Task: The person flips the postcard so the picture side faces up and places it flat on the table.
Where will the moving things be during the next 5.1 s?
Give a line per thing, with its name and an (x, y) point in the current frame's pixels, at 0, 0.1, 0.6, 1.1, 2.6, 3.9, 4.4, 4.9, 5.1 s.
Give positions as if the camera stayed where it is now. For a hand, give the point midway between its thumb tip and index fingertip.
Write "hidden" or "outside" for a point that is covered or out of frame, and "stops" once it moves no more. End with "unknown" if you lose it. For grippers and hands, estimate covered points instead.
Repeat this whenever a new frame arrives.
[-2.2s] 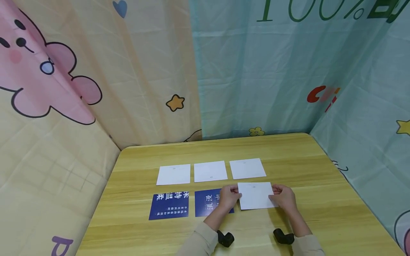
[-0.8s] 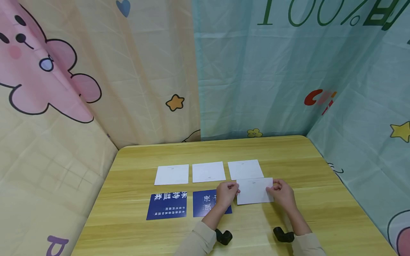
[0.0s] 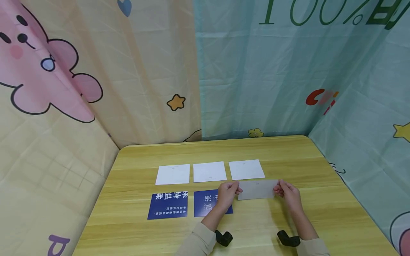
blue and white postcard: (258, 189) (257, 189) (259, 193) (259, 197) stops
left hand: (239, 187) (239, 187) (239, 192) (240, 198) (237, 203) (236, 204) (236, 204) (238, 203) (234, 194)
right hand: (278, 183) (278, 183) (278, 188) (278, 195) (274, 197) (272, 198) (273, 199) (271, 196) (265, 190)

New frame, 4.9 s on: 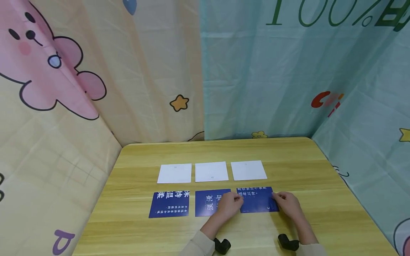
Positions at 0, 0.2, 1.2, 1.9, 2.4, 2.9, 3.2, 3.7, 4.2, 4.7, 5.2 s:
left hand: (240, 204) (236, 195) (154, 170) (152, 174) (154, 173) (157, 175) (157, 175) (156, 172) (154, 172) stops
right hand: (273, 198) (266, 191) (200, 173) (189, 173) (190, 174) (189, 174) (189, 173) (189, 171) (189, 174) (186, 171) (186, 169)

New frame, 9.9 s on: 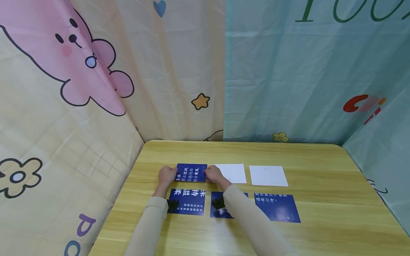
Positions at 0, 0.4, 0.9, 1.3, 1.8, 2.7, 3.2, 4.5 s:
left hand: (173, 173) (172, 173) (173, 173) (190, 168) (208, 168) (211, 174) (209, 177) (212, 168)
right hand: (204, 174) (205, 175) (204, 175) (212, 169) (229, 164) (244, 168) stops

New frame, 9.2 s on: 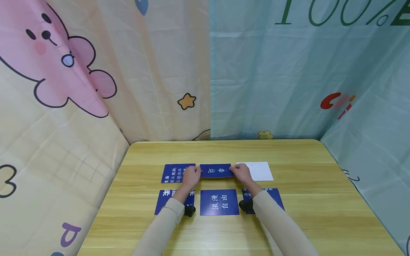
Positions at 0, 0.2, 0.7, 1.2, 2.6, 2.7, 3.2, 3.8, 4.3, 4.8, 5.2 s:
left hand: (199, 170) (198, 173) (198, 173) (198, 174) (197, 174) (198, 174) (198, 174) (214, 170) (232, 169) (237, 168) (237, 170)
right hand: (230, 171) (230, 172) (229, 172) (228, 172) (227, 173) (228, 174) (228, 174) (236, 171) (250, 168) (270, 165) (275, 171)

